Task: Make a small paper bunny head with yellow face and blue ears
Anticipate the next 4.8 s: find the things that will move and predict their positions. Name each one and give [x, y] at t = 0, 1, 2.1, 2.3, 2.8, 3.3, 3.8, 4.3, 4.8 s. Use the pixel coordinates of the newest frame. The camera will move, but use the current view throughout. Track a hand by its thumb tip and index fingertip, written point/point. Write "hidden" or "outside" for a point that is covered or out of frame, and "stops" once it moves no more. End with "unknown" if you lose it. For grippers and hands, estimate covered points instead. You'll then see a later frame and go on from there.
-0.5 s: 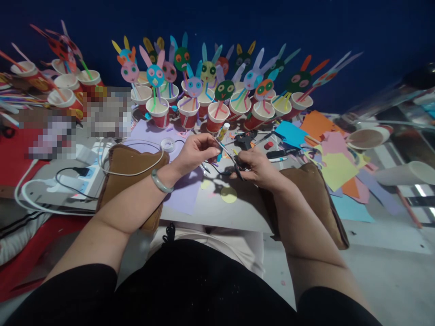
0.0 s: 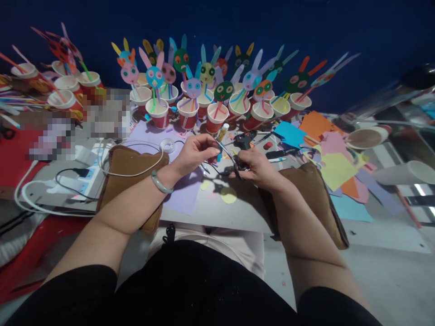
black-handled scissors: [232, 160] [235, 161] [237, 146] [230, 156] [227, 161] [227, 159] stops
right hand: [226, 172]/[245, 168] [229, 175]/[247, 170] [231, 164]/[236, 168] [220, 170]/[233, 170] [217, 171]/[236, 170] [219, 170]/[238, 169] [221, 169]/[239, 167] stops

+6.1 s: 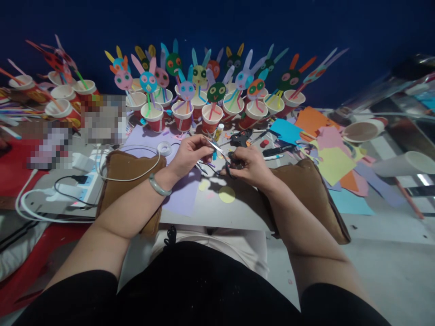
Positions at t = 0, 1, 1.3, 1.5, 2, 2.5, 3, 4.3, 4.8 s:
black-handled scissors: [226, 157] [225, 157] [225, 157] [232, 154] [235, 142] [234, 143] [235, 144] [232, 145] [252, 134]
left hand: [216, 149]/[209, 148] [215, 150]/[211, 148] [216, 150]/[210, 148] [218, 148]/[210, 147] [227, 154]/[218, 154] [226, 154]/[219, 154] [228, 159]/[220, 159] [219, 147]/[213, 153] [223, 144]/[213, 150]
right hand: [219, 169]/[238, 165] [219, 169]/[238, 166] [218, 170]/[239, 166] [221, 164]/[238, 167] [220, 162]/[226, 166] [219, 164]/[224, 164] [219, 161]/[226, 166] [218, 160]/[229, 164] [239, 140]/[241, 147]

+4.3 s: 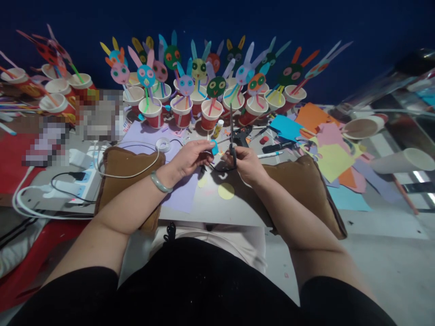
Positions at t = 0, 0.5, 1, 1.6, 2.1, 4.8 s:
black-handled scissors: [232, 141] [254, 133] [247, 130] [276, 129] [289, 186] [291, 187]
small blue paper piece: [214, 148] [217, 147] [190, 176] [182, 177] stops
left hand: [218, 143]/[212, 149] [222, 141]/[212, 147] [189, 175]/[183, 176] [182, 177]/[178, 175] [183, 176]/[183, 168] [201, 145]/[204, 145]
right hand: [217, 157]/[228, 161] [239, 137]/[241, 143] [236, 139]/[239, 144] [265, 118]/[257, 133] [282, 182]/[290, 184] unknown

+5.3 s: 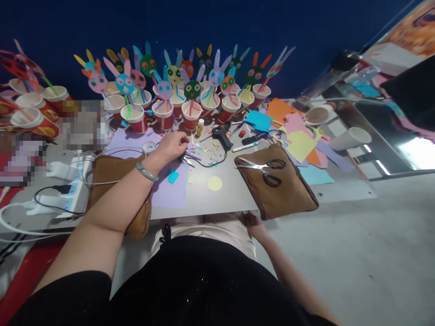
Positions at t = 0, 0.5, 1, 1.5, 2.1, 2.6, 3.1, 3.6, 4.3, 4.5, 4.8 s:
small orange paper scrap: hidden hidden hidden [208, 150] [204, 145] [204, 146] [201, 142] stops
left hand: [185, 144]/[188, 143] [190, 148]/[194, 146] [193, 151]/[194, 150] [188, 150]/[190, 152] [207, 146]/[202, 148] [205, 144]/[200, 147] [202, 142]/[199, 146] [206, 145]/[201, 149] stops
right hand: [236, 218]/[237, 214] [222, 183]/[219, 184] [211, 150]/[211, 148] [212, 149]/[212, 150] [207, 147]/[206, 149] [204, 148]/[206, 148] [209, 145]/[213, 145] [203, 146]/[209, 149] stops

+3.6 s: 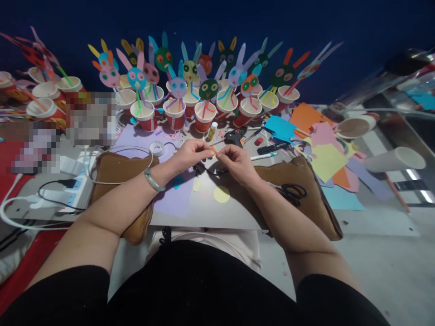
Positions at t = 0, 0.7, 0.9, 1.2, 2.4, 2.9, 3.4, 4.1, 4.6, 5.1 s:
black-handled scissors: [284, 190] [284, 190] [284, 190] [284, 190] [284, 190] [284, 190] [284, 190] [284, 190] [284, 190] [272, 185]
right hand: [213, 154]/[219, 158] [214, 153]/[221, 158] [213, 154]/[220, 159] [213, 155]/[220, 159] [212, 156]/[219, 160] [212, 156]/[219, 160] [213, 156]/[217, 160] [213, 153]/[219, 157] [213, 152]/[217, 158] [279, 188]/[287, 190]

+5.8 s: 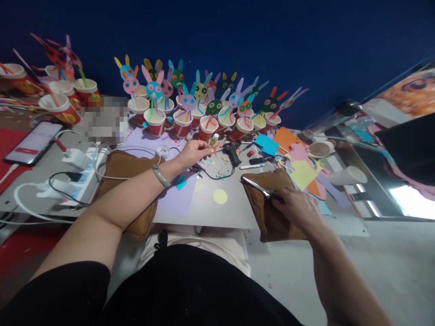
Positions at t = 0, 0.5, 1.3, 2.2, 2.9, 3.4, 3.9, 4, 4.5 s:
black-handled scissors: [267, 193] [280, 145] [223, 165] [221, 166] [220, 166] [220, 166] [221, 166] [221, 166] [232, 166]
right hand: [274, 199]/[276, 201] [265, 152]/[266, 153] [215, 178]/[220, 176] [214, 178]/[220, 177] [214, 178]/[221, 179] [213, 178]/[223, 179] [213, 177]/[224, 180] [213, 176]/[224, 179] [233, 170]/[239, 168]

